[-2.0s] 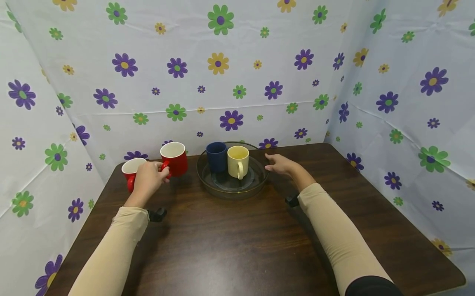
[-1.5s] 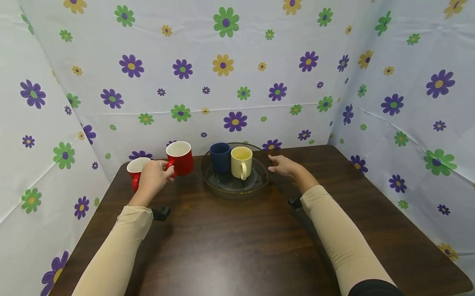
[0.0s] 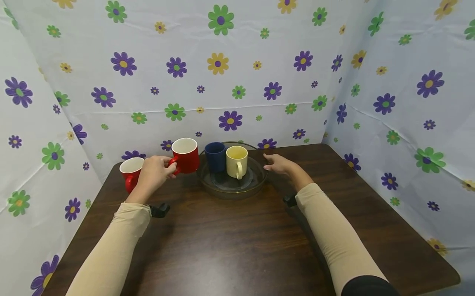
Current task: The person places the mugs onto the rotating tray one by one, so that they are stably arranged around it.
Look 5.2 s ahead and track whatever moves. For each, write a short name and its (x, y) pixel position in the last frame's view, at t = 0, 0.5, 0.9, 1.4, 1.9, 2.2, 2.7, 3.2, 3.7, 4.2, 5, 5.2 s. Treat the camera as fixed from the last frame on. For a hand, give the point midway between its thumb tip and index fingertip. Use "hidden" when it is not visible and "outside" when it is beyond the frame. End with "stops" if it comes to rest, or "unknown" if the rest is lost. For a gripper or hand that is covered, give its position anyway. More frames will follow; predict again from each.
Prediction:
red mug with white interior: (186, 155) (189, 156) (192, 156) (198, 157) (207, 160) (212, 163) (221, 168) (227, 171) (228, 174) stops
left hand: (173, 166) (176, 166) (179, 166) (185, 166) (192, 168) (196, 170) (205, 173) (211, 176) (213, 179) (213, 181) (211, 177) (202, 166)

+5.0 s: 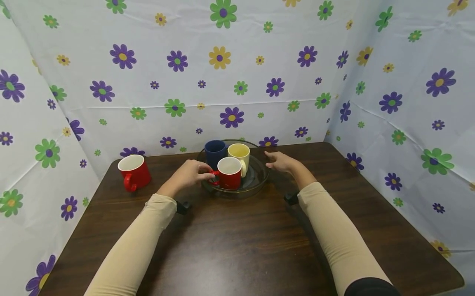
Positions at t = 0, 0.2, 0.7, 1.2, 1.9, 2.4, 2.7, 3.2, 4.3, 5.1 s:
red mug with white interior: (229, 173) (230, 174) (230, 174) (230, 174) (232, 173) (235, 173) (236, 173) (237, 173) (240, 173) (243, 171)
dark blue mug: (215, 153) (215, 153) (215, 153) (215, 153) (216, 158) (216, 160) (215, 160) (216, 160) (214, 163) (214, 166)
left hand: (212, 176) (202, 164) (198, 163) (198, 164) (199, 168) (201, 172) (200, 171) (195, 166) (197, 166) (200, 171)

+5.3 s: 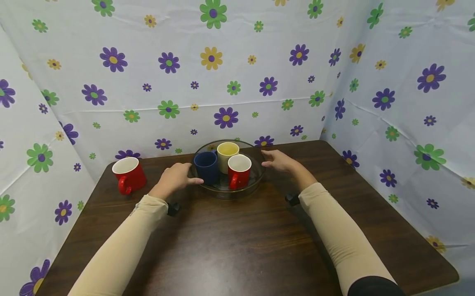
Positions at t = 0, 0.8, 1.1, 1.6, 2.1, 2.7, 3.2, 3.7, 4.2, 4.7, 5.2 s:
red mug with white interior: (128, 173) (128, 173) (128, 173) (128, 173) (130, 173) (130, 172) (136, 172) (147, 168) (158, 165) (167, 164) (174, 163)
left hand: (195, 175) (197, 180) (194, 179) (127, 174) (122, 187) (122, 185) (124, 184) (132, 180) (141, 177) (149, 176) (154, 176)

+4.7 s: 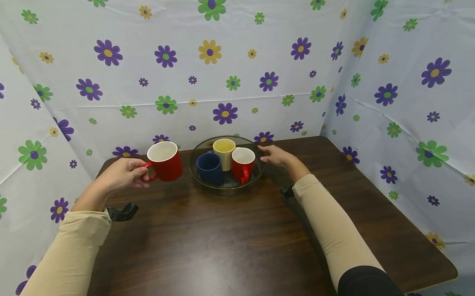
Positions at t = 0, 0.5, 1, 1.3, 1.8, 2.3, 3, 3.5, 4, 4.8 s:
red mug with white interior: (165, 161) (171, 160) (180, 161) (185, 160) (197, 162) (211, 164) (226, 163) (230, 165) stops
left hand: (147, 174) (151, 174) (159, 173) (163, 173) (174, 173) (188, 173) (203, 171) (207, 171) (210, 173) (212, 174)

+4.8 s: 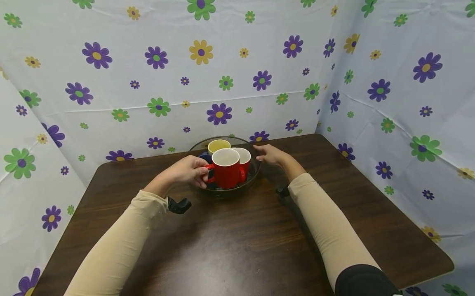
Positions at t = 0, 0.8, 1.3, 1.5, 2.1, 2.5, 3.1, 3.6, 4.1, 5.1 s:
left hand: (207, 176) (207, 175) (208, 178) (209, 179) (209, 180) (210, 181) (212, 183) (208, 181) (192, 167) unknown

